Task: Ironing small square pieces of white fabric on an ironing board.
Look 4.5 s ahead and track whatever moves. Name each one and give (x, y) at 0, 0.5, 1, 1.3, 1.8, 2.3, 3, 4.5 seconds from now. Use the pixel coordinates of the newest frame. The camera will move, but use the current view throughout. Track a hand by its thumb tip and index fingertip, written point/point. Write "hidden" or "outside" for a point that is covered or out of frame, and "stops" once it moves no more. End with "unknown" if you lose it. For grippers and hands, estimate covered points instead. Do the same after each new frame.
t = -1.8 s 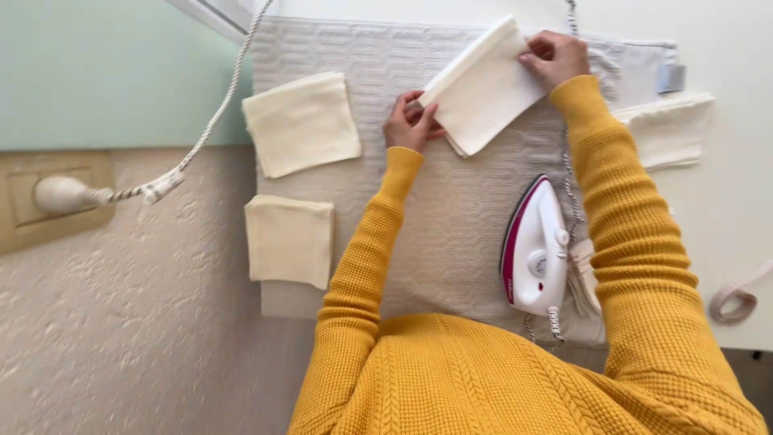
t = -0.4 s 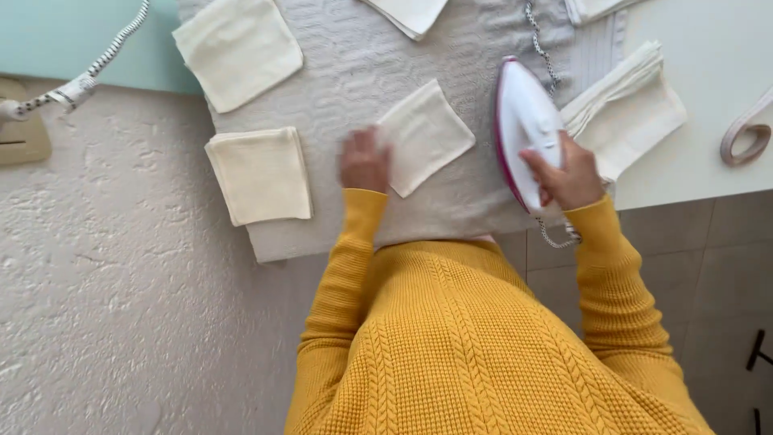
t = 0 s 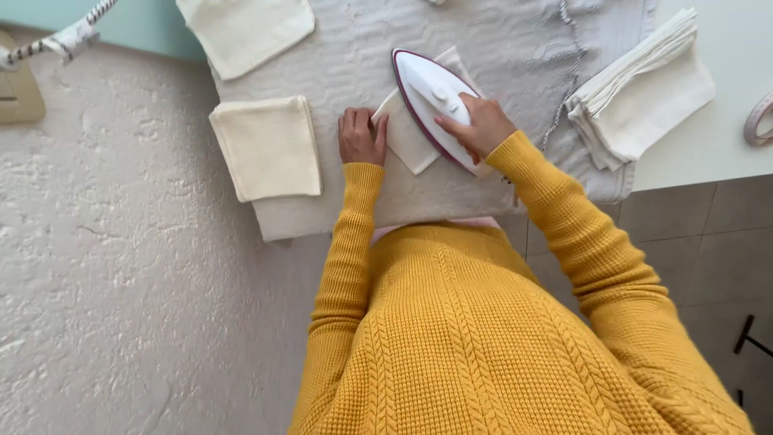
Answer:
white and magenta iron: (442, 109) (404, 124) (399, 136) (398, 134) (397, 129) (390, 119) (397, 129) (404, 109)
left hand: (384, 122)/(372, 123) (383, 158)/(358, 133) (388, 160)/(362, 129) (387, 161)/(357, 130) (386, 164)/(359, 132) (387, 166)/(360, 134) (386, 161)/(359, 127) (387, 158)/(361, 127)
right hand: (438, 123)/(455, 112) (400, 134)/(417, 129) (394, 143)/(410, 128) (392, 139)/(410, 126) (394, 138)/(414, 131) (392, 128)/(414, 130) (393, 130)/(414, 125) (404, 120)/(428, 124)

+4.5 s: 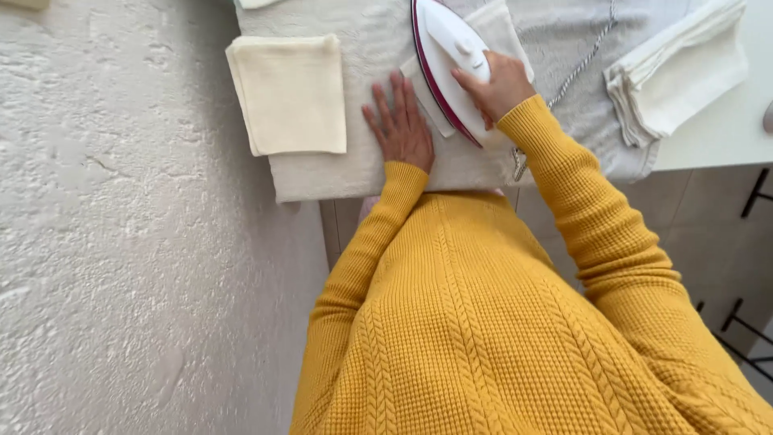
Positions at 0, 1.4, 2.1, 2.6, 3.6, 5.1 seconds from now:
white and magenta iron: (457, 66) (479, 46) (493, 46) (505, 49) (509, 33) (607, 77)
white fabric square: (493, 36) (493, 36) (493, 36) (493, 36) (493, 36) (499, 85)
left hand: (423, 122)/(403, 85) (441, 88)/(425, 48) (456, 87)/(437, 49) (456, 89)/(434, 51) (468, 67)/(450, 26) (480, 68)/(466, 58)
right hand: (456, 79)/(477, 87) (477, 57)/(492, 71) (486, 44)/(498, 56) (499, 41)/(513, 57) (511, 35)/(520, 53) (616, 80)/(611, 85)

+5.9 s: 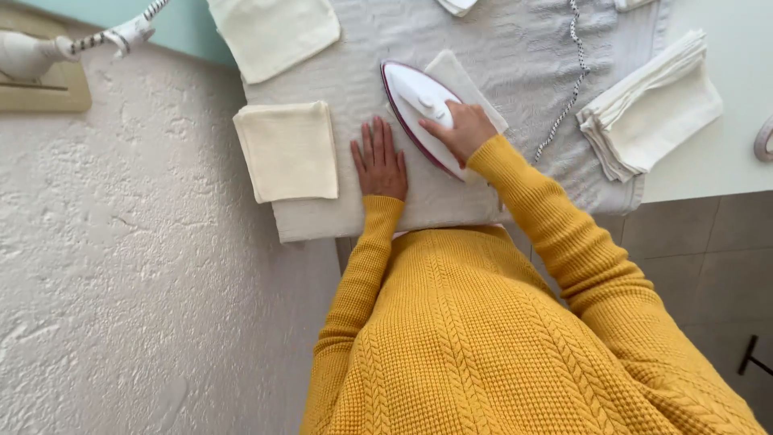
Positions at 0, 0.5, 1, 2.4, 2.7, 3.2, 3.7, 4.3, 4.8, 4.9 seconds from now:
white and magenta iron: (430, 118) (421, 129) (410, 118) (422, 102) (443, 95) (519, 117) (583, 111) (437, 139) (392, 124) (394, 129)
white fabric square: (460, 89) (460, 89) (460, 89) (460, 89) (460, 89) (460, 89) (484, 116) (418, 119) stops
left hand: (402, 151)/(384, 121) (401, 147)/(380, 116) (400, 148)/(380, 117) (408, 139)/(390, 102) (410, 140)/(391, 105) (433, 104)/(405, 74) (471, 101)/(468, 91) (389, 158)/(382, 135) (395, 158)/(382, 129) (394, 157)/(379, 128)
right hand: (418, 120)/(443, 117) (428, 129)/(451, 123) (429, 118)/(452, 118) (449, 86)/(467, 102) (466, 89)/(482, 110) (531, 114)/(539, 130) (566, 112)/(569, 123) (437, 144)/(456, 151) (407, 117)/(426, 124) (409, 120)/(427, 133)

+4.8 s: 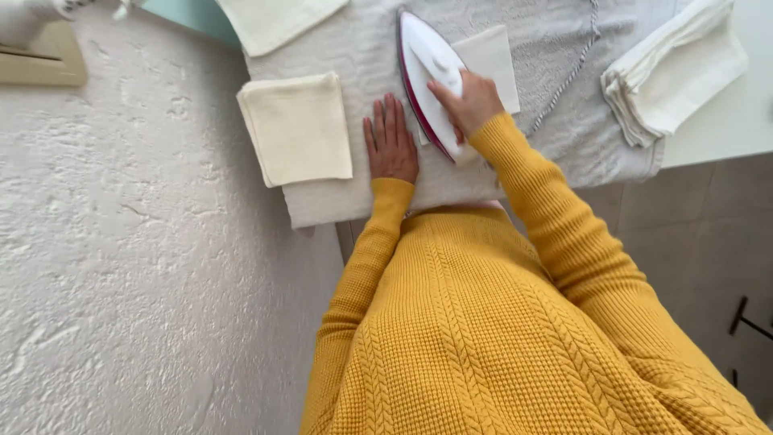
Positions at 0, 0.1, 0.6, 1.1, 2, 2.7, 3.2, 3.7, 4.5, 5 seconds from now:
white and magenta iron: (435, 85) (436, 91) (439, 108) (448, 90) (498, 59) (520, 66) (563, 67) stops
white fabric square: (483, 66) (483, 66) (483, 66) (483, 66) (483, 66) (483, 66) (483, 66) outside outside outside
white fabric square: (278, 19) (278, 19) (278, 19) (278, 19) (278, 19) (278, 19) (278, 19) (278, 19) (278, 19) outside
left hand: (411, 133)/(397, 101) (410, 131)/(395, 101) (409, 128)/(394, 96) (409, 127)/(394, 97) (430, 93)/(417, 55) (429, 92)/(415, 54) (431, 76)/(410, 46) (397, 49)/(370, 26) outside outside
right hand: (429, 84)/(446, 93) (430, 89)/(447, 103) (437, 106)/(458, 107) (444, 87)/(461, 94) (496, 48)/(504, 73) (520, 48)/(529, 69) (566, 54)/(618, 21) outside outside (571, 21)/outside

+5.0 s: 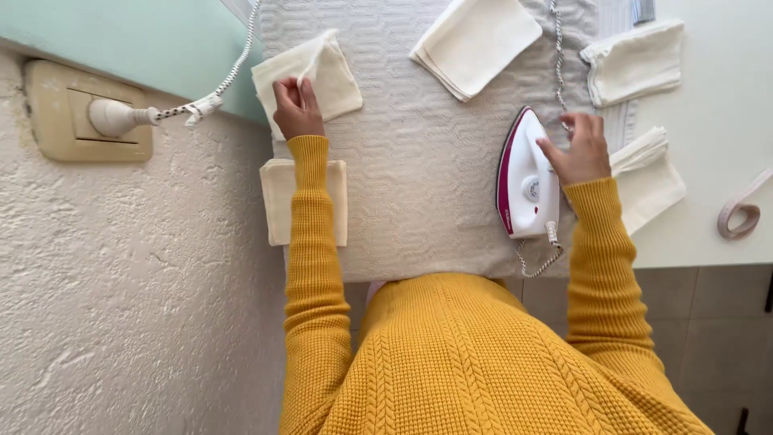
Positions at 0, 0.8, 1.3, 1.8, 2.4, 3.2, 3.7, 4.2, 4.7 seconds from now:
white and magenta iron: (528, 175) (496, 191) (456, 175) (424, 189) (422, 209) (421, 207) (407, 191) (413, 203) (410, 201)
white fabric square: (304, 75) (441, 189) (432, 177) stops
left hand: (307, 81)/(302, 86) (419, 180)/(399, 163) (406, 179)/(398, 178) (407, 218)/(388, 191) stops
right hand: (536, 141)/(562, 116) (488, 189)/(505, 188) (451, 171)/(467, 184) (415, 190)/(439, 184) (416, 201)/(439, 200) (418, 195)/(439, 193) (410, 182)/(426, 186) (414, 190)/(433, 185) (412, 187)/(430, 199)

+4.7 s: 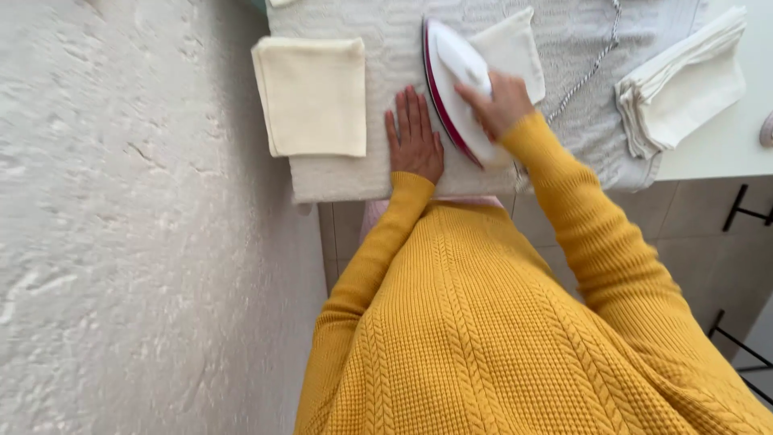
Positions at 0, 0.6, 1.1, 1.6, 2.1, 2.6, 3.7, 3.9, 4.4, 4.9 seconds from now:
white and magenta iron: (464, 94) (465, 99) (462, 82) (469, 82) (478, 89) (489, 88) (499, 62) (498, 56) (509, 54) (517, 66)
left hand: (436, 130)/(417, 93) (436, 134)/(417, 96) (436, 137)/(417, 99) (437, 134)/(417, 95) (435, 130)/(413, 92) (438, 134)/(417, 96) (457, 89)/(439, 48) stops
right hand: (456, 81)/(472, 99) (460, 85)/(476, 101) (457, 82)/(474, 99) (465, 75)/(479, 93) (474, 77)/(488, 84) (486, 71)/(497, 90) (499, 43)/(513, 69) (499, 47)/(513, 78) (505, 44)/(518, 54) (513, 46)/(528, 54)

